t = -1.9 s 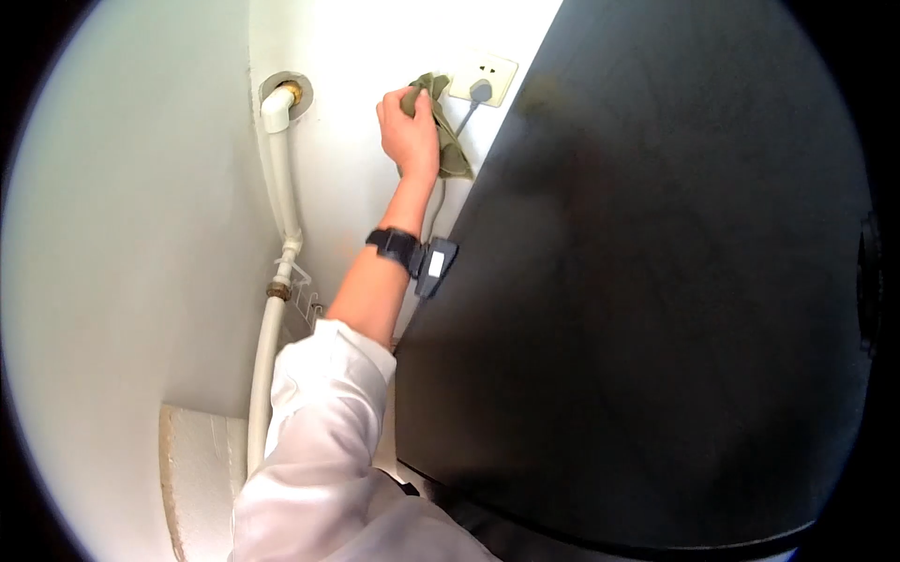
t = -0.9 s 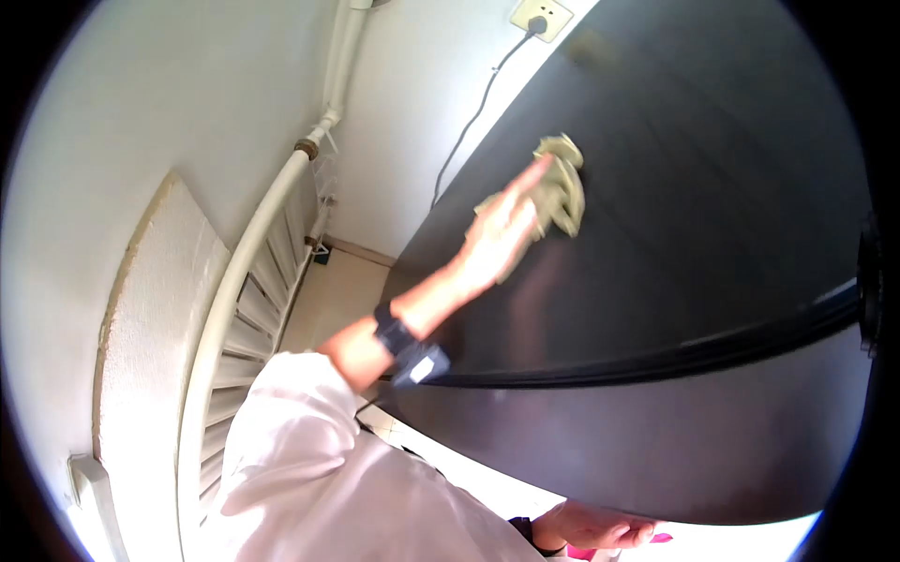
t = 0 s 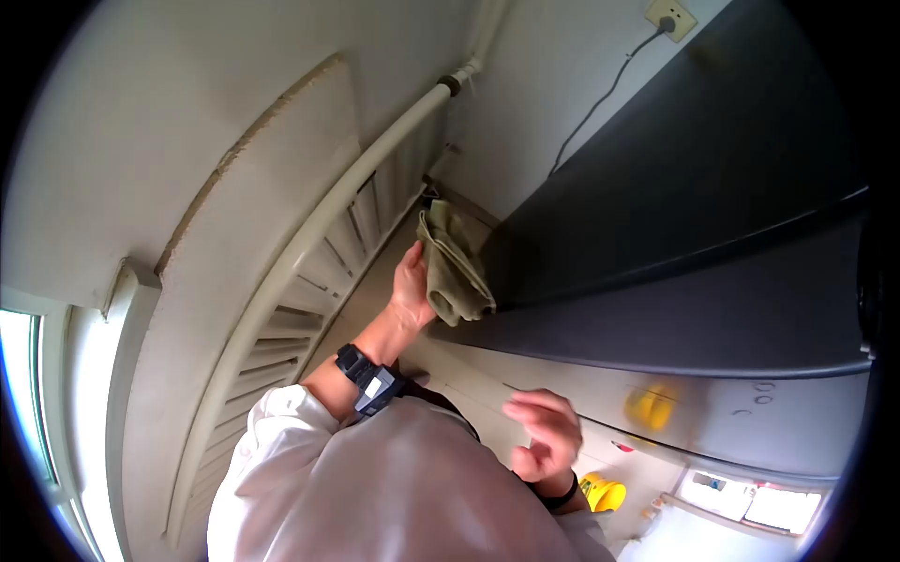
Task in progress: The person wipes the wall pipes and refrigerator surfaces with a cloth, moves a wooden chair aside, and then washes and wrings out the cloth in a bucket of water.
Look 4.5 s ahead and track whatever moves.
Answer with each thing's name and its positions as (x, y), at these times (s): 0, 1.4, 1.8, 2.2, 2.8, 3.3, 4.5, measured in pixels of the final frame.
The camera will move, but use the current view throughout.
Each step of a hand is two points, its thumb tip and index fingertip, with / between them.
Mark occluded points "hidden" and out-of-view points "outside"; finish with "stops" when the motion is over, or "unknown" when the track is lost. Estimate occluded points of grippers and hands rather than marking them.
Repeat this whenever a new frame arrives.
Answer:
olive green cloth: (453, 267) (578, 63) (564, 66) (528, 114) (382, 241) (288, 202) outside
left hand: (422, 239)/(459, 235) (578, 53)/(582, 57) (567, 54)/(569, 59) (539, 101)/(536, 107) (371, 216)/(386, 217) (264, 181)/(289, 176) (241, 87)/(247, 74)
right hand: (515, 443)/(529, 423) (620, 97)/(644, 99) (610, 98)/(633, 97) (613, 106)/(637, 103) (518, 340)/(532, 325) (278, 222)/(305, 201) outside

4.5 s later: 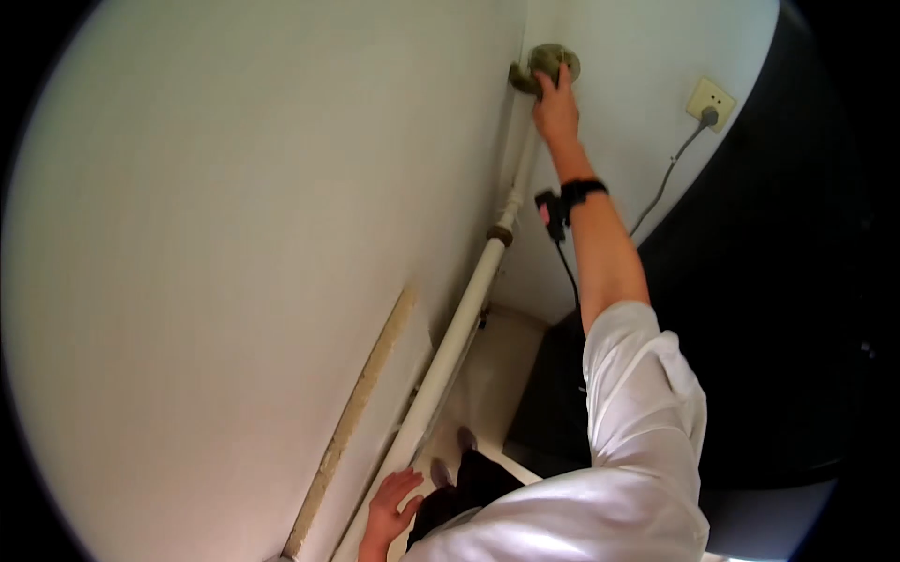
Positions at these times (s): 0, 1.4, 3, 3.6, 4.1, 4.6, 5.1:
olive green cloth: (540, 67) (550, 143) (511, 196) (511, 198) (516, 199) (495, 238) (486, 256)
left hand: (422, 497)/(422, 479) (478, 393)/(482, 378) unknown
right hand: (544, 98)/(538, 73) (539, 154)/(553, 143) (513, 192)/(522, 185) (517, 197)/(518, 186) (520, 201)/(524, 189) (500, 250)/(504, 234) (492, 273)/(491, 255)

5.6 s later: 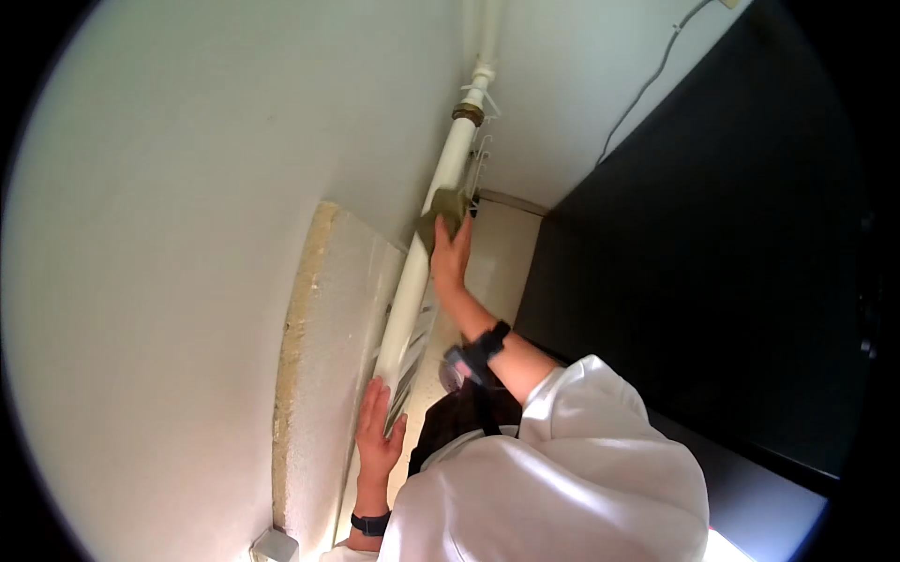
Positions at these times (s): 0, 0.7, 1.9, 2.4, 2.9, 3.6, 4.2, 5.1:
olive green cloth: (442, 214) (467, 261) (458, 169) (476, 204) (558, 144) (558, 135) (551, 138) (543, 169)
left hand: (401, 414)/(389, 389) (432, 376)/(422, 349) (387, 248)/(373, 234) (390, 258)/(378, 242) (370, 266)/(365, 251) (373, 267)/(369, 253) (373, 263)/(369, 248) (385, 275)/(376, 263)
right hand: (440, 218)/(458, 202) (476, 246)/(473, 249) (457, 168)/(457, 176) (478, 204)/(485, 204) (543, 162)/(548, 154) (547, 149)/(552, 139) (543, 148)/(547, 138) (534, 176)/(538, 170)

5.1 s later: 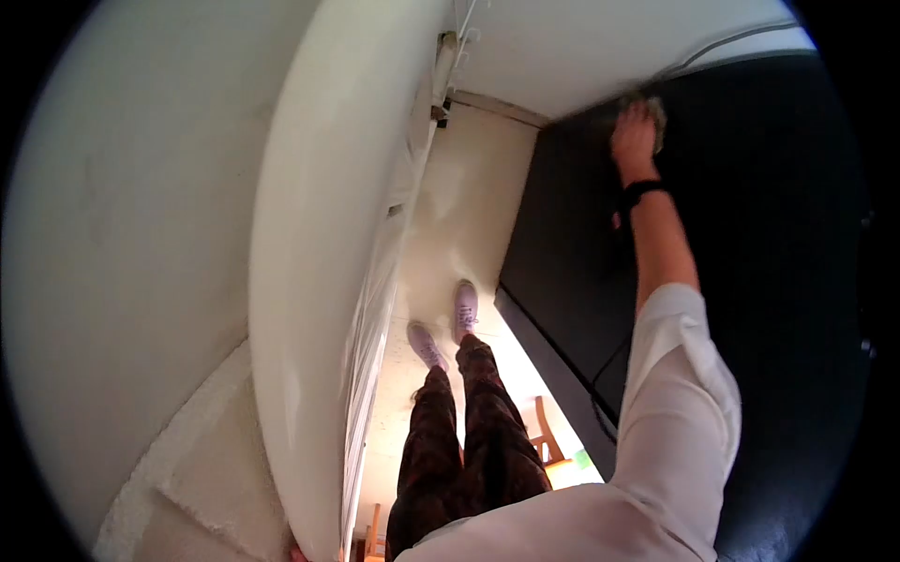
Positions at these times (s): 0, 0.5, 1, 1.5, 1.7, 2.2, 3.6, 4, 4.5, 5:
olive green cloth: (644, 115) (600, 183) (564, 233) (558, 295) (538, 355) (596, 294) hidden (600, 312) (619, 452) outside

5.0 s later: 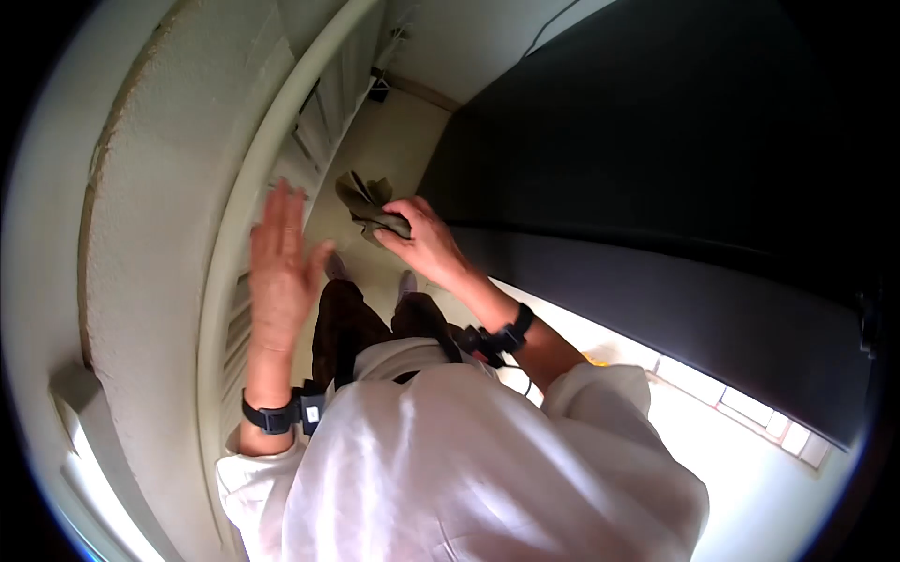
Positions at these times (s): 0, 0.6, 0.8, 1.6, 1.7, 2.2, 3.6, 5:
olive green cloth: (368, 205) (491, 232) (499, 215) (514, 207) (555, 212) hidden hidden (676, 555)
left hand: (319, 241)/(299, 188) (496, 250)/(500, 232) (512, 231)/(513, 216) (524, 230)/(528, 219) (556, 234)/(563, 223) unknown
right hand: (384, 238)/(391, 208) (512, 345)/(510, 325) (503, 330)/(500, 312) (524, 323)/(522, 306) (531, 325)/(528, 310) (590, 351)/(586, 332) (659, 322)/(650, 305) (595, 532)/(669, 527)

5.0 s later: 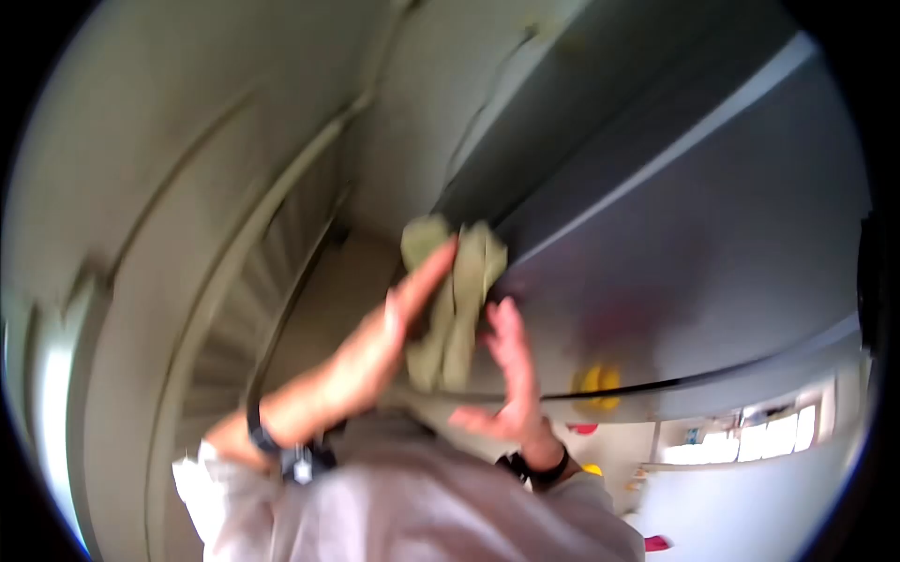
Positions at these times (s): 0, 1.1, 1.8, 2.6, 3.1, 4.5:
olive green cloth: (453, 295) hidden hidden hidden hidden (343, 205)
left hand: (388, 306)/(443, 261) (736, 279)/(736, 117) (731, 297)/(781, 103) (642, 234)/(645, 6) unknown

